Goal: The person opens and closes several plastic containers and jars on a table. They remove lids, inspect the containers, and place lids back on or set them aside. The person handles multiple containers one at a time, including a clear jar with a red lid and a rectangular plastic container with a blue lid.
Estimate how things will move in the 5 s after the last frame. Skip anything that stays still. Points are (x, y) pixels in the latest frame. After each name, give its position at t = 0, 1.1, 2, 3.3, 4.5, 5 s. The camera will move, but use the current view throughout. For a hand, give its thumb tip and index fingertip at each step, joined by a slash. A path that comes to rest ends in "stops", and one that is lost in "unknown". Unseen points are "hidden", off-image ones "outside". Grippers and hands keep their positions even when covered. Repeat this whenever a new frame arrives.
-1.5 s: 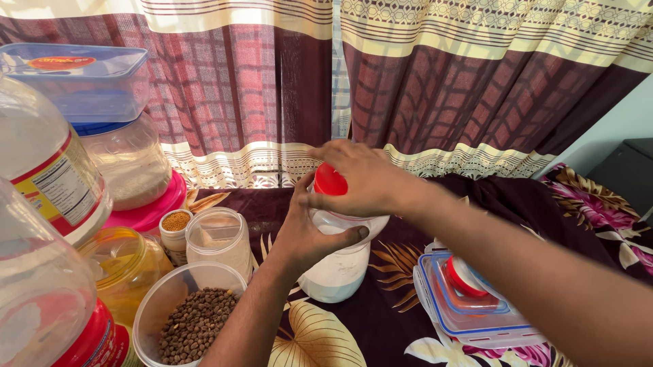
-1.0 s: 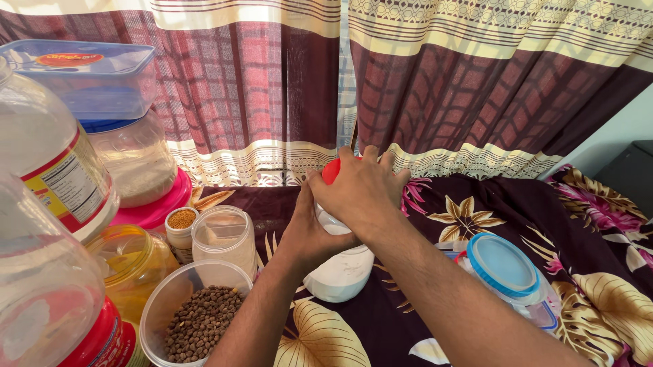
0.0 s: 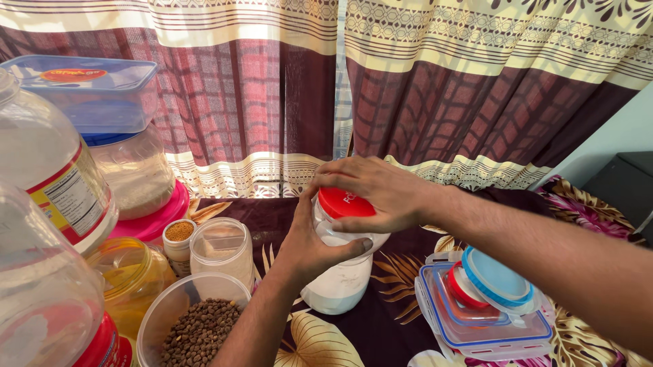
right hand: (338, 228)/(315, 181) (325, 219)/(325, 169) (313, 175)/(348, 145) (333, 216)/(310, 185) (334, 215)/(321, 194) (343, 219)/(318, 175)

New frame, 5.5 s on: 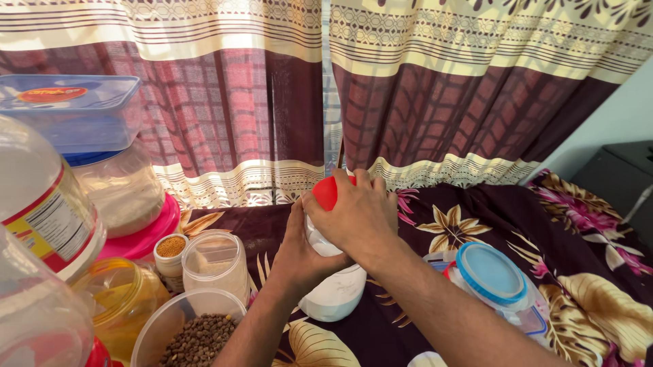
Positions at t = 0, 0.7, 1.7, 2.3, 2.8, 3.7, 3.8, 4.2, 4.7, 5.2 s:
red screw-on jar lid: (340, 197) (334, 203) (335, 201) (333, 198) (330, 207) (331, 205) (332, 201) (332, 200) (333, 210) (334, 206)
right hand: (306, 196)/(338, 171) (317, 221)/(314, 179) (295, 203)/(334, 165) (301, 208)/(321, 173) (317, 232)/(301, 193) (297, 193)/(340, 164) (296, 197)/(338, 175) (303, 209)/(316, 173) (328, 237)/(297, 199) (306, 189)/(318, 156)

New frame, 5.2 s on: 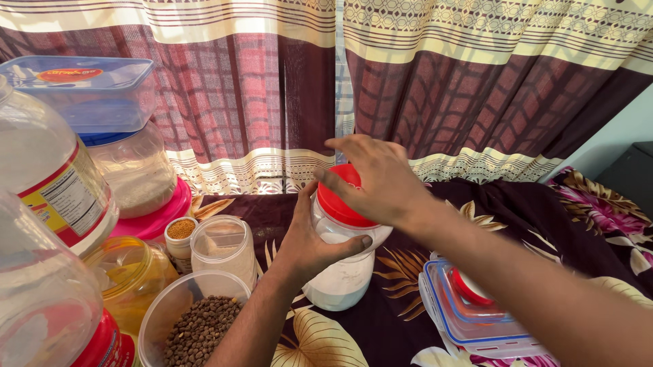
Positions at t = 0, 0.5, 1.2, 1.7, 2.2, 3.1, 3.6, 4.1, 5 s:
right hand: (320, 176)/(334, 145) (310, 182)/(342, 164) (338, 222)/(310, 189) (316, 174)/(324, 132) (310, 189)/(342, 166) (335, 220)/(316, 187) (311, 184)/(361, 164) (321, 205)/(347, 162) (316, 195)/(346, 158)

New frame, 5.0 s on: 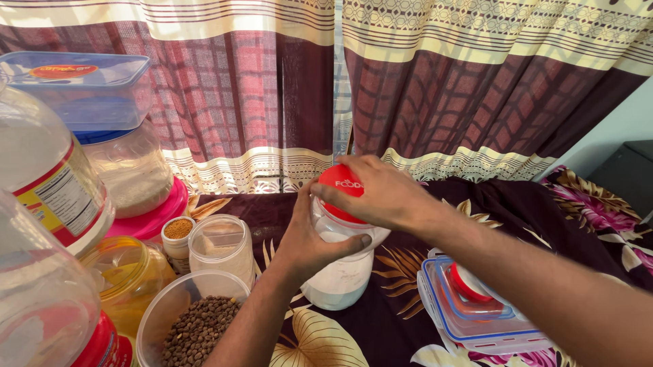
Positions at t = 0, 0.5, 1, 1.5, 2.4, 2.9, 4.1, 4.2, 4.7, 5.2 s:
right hand: (316, 193)/(345, 156) (312, 196)/(350, 161) (337, 220)/(326, 164) (342, 232)/(325, 173) (310, 192)/(338, 159) (337, 223)/(311, 178) (309, 181)/(344, 160) (312, 187)/(343, 163) (328, 214)/(313, 176) (348, 223)/(310, 184)

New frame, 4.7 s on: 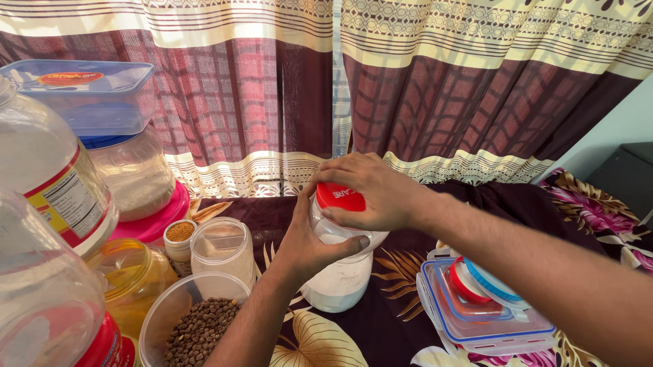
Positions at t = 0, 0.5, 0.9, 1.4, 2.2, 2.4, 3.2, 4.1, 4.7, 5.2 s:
left hand: (366, 246)/(316, 179) (365, 246)/(324, 180) (366, 245)/(320, 180) (367, 246)/(330, 182) (364, 245)/(323, 183) (366, 244)/(321, 179) (367, 247)/(327, 180) (364, 244)/(319, 175) (366, 245)/(331, 184) (364, 246)/(320, 180)
right hand: (330, 216)/(316, 179) (349, 225)/(313, 186) (313, 163)/(344, 137) (314, 188)/(339, 162) (347, 220)/(315, 188) (335, 213)/(311, 169) (314, 199)/(341, 161) (328, 226)/(311, 180) (311, 191)/(346, 166) (325, 214)/(329, 167)

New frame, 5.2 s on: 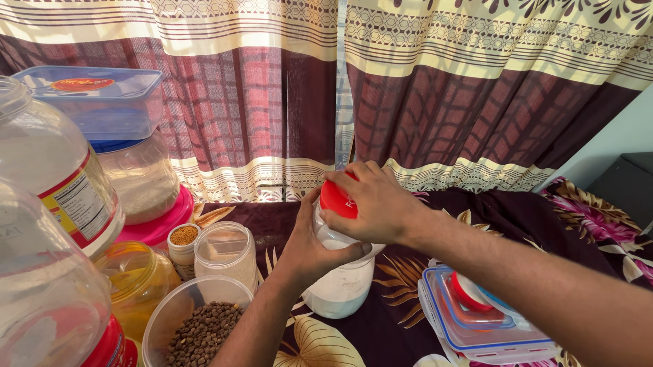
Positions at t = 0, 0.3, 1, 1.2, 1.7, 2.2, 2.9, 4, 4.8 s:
red screw-on jar lid: (348, 200) (348, 205) (349, 202) (350, 195) (347, 200) (353, 207) (352, 202) (363, 156) (360, 176)
left hand: (367, 251)/(323, 186) (365, 252)/(323, 181) (368, 250)/(318, 185) (367, 251)/(332, 189) (368, 253)/(323, 184) (364, 252)/(324, 187) (371, 252)/(327, 185) (364, 250)/(315, 181) (370, 237)/(320, 143)
right hand: (328, 219)/(332, 173) (345, 231)/(320, 183) (317, 186)/(340, 144) (313, 188)/(353, 158) (323, 212)/(333, 175) (362, 234)/(320, 197) (313, 205)/(358, 173) (383, 207)/(327, 119) (373, 229)/(387, 140)

